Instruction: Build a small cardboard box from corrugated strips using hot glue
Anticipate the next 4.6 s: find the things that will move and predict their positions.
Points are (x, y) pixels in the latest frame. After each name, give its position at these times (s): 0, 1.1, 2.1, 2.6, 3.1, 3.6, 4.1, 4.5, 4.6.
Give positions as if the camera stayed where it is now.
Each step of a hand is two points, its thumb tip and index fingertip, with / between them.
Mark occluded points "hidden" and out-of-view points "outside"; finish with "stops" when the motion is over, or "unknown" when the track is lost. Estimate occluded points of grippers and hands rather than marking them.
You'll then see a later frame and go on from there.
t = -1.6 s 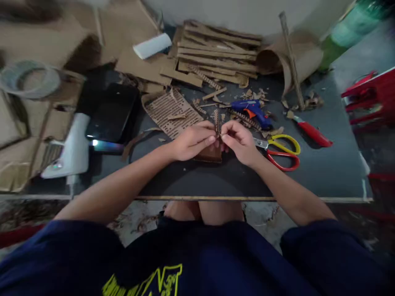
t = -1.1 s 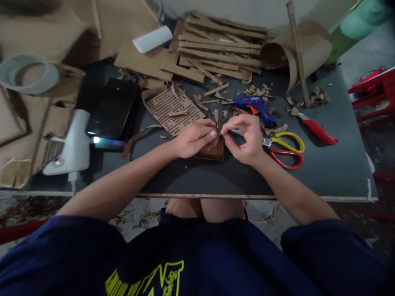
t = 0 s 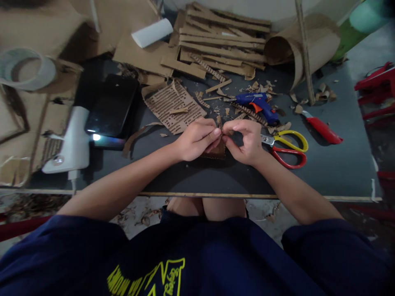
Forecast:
folded corrugated cardboard strip: (220, 127) (222, 130) (217, 120) (218, 117) (220, 117) (221, 117) (217, 117) stops
left hand: (223, 131)/(211, 152) (222, 137)/(212, 153) (221, 137)/(214, 139) (224, 138)/(214, 138) (223, 135)/(218, 135) stops
right hand: (225, 139)/(229, 129) (226, 139)/(232, 131) (223, 138)/(228, 132) (228, 134)/(235, 130) (229, 133)/(251, 108) (229, 131)/(247, 114) (226, 129)/(247, 110) stops

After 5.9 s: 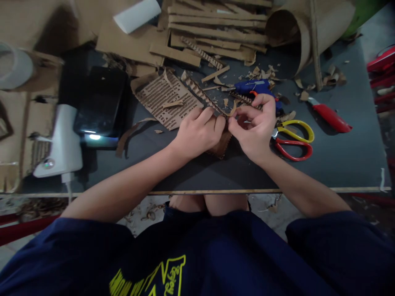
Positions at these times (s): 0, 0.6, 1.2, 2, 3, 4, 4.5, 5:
right hand: (226, 119)/(247, 104) (227, 118)/(243, 104) (239, 115)/(249, 109) (227, 120)/(224, 117) (226, 120)/(225, 119) (225, 122)/(224, 120) (226, 120)/(219, 115) (227, 119)/(221, 119)

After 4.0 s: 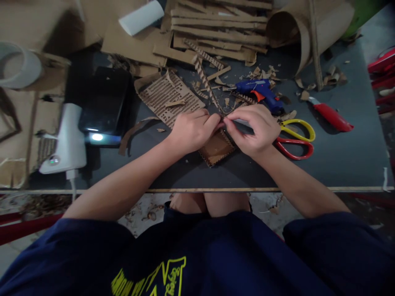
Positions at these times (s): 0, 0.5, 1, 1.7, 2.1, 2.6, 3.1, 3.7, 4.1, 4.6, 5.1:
folded corrugated cardboard strip: (218, 108) (214, 112) (214, 111) (215, 113) (216, 113) (218, 110) (214, 107) (217, 109) (220, 107) (221, 106) (226, 107)
left hand: (224, 127)/(211, 126) (223, 126)/(211, 126) (222, 125)/(212, 126) (223, 127)/(212, 127) (224, 130)/(213, 128) (223, 127)/(212, 126) (217, 125)/(208, 128) (223, 129)/(212, 119) (222, 126)/(216, 116) (219, 123)/(215, 117) (216, 122)/(217, 117)
right hand: (227, 120)/(225, 118) (227, 118)/(221, 113) (228, 118)/(222, 118) (230, 120)/(225, 120) (231, 119)/(227, 121) (235, 117)/(231, 120) (223, 123)/(215, 112) (226, 122)/(219, 119) stops

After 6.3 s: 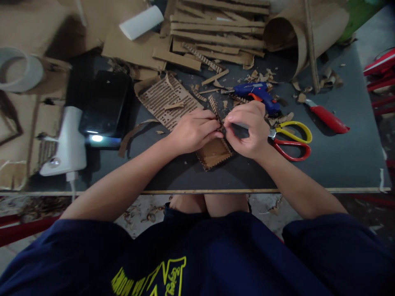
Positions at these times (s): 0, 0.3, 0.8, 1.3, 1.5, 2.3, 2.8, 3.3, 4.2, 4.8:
left hand: (222, 138)/(218, 130) (223, 140)/(217, 131) (223, 140)/(220, 133) (224, 143)/(219, 135) (224, 142)/(220, 135) (224, 143)/(216, 136) (225, 144)/(216, 138) (224, 144)/(216, 139) (223, 145)/(212, 140) (223, 141)/(215, 137)
right hand: (229, 126)/(224, 120) (229, 129)/(224, 122) (229, 132)/(230, 118) (226, 134)/(229, 118) (228, 134)/(232, 118) (226, 136)/(231, 123) (226, 137)/(232, 128) (224, 137)/(236, 128) (225, 137)/(229, 137) (224, 135)/(231, 126)

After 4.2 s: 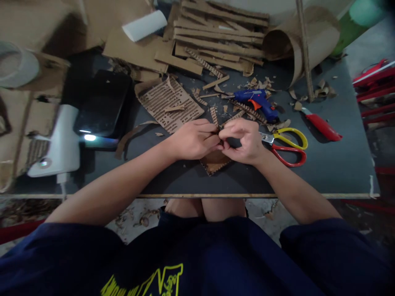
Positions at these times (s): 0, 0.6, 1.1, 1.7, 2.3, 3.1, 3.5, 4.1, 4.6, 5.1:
folded corrugated cardboard strip: (217, 126) (219, 127) (217, 127) (219, 126) (217, 126) (220, 125) (224, 125) (223, 123) (221, 121) (223, 118)
left hand: (223, 149)/(211, 144) (223, 145)/(215, 141) (222, 148)/(210, 144) (223, 146)/(215, 140) (221, 144)/(211, 140) (222, 144)/(216, 140) (223, 144)/(217, 139) (221, 141)/(216, 136) (222, 139)/(214, 134) (219, 130)/(218, 124)
right hand: (224, 141)/(229, 141) (224, 139)/(231, 130) (222, 141)/(220, 137) (224, 139)/(227, 136) (224, 136)/(219, 128) (226, 141)/(219, 128) (227, 140)/(226, 136) (226, 134)/(223, 128) (226, 132)/(219, 127) (227, 130)/(222, 131)

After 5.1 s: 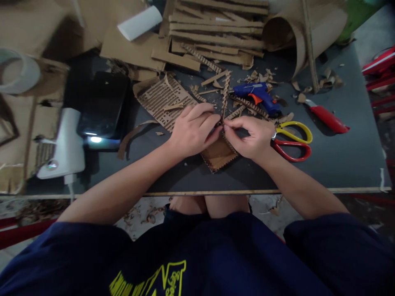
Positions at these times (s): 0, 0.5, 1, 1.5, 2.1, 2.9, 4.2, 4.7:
small square cardboard box base: (218, 152) (218, 152) (218, 152) (218, 152) (218, 152) (198, 135) (209, 135) (209, 137)
folded corrugated cardboard strip: (223, 114) (223, 116) (222, 117) (221, 118) (233, 106) (227, 109) (222, 109) (217, 109)
left hand: (219, 127)/(218, 120) (216, 126)/(218, 122) (215, 128)/(217, 124) (215, 132)/(216, 125) (222, 147)/(229, 104) (191, 116)/(195, 112) (212, 116)/(213, 102) (222, 125)/(211, 114)
right hand: (227, 126)/(222, 128) (226, 127)/(223, 128) (224, 129)/(221, 129) (221, 131)/(220, 130) (236, 118)/(235, 114) (232, 119)/(229, 114) (229, 119)/(222, 111) (228, 125)/(215, 120)

